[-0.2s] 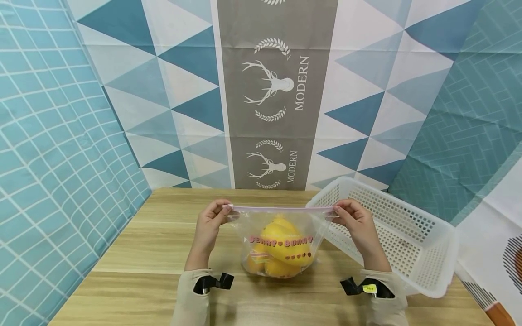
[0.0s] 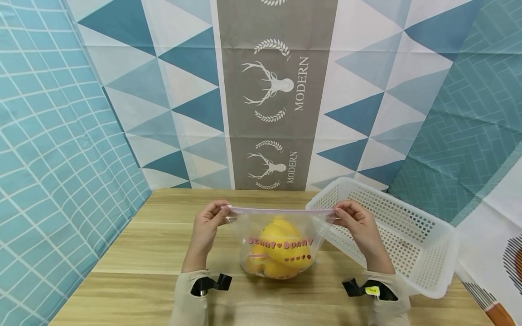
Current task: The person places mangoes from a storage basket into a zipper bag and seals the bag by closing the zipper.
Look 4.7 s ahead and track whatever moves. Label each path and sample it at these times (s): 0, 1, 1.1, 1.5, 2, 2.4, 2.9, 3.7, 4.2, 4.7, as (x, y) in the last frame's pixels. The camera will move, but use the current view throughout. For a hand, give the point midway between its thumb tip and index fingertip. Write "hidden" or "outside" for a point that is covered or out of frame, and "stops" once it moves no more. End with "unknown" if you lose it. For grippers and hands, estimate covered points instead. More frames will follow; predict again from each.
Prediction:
clear zipper bag of yellow mangoes: (278, 245) (274, 258) (274, 258) (275, 253) (275, 246) (274, 239) (275, 235) (275, 231) stops
left hand: (224, 208) (221, 214) (222, 214) (223, 209) (226, 202) (229, 195) (230, 193) stops
right hand: (334, 211) (328, 218) (327, 217) (325, 211) (319, 201) (316, 195) (311, 193) stops

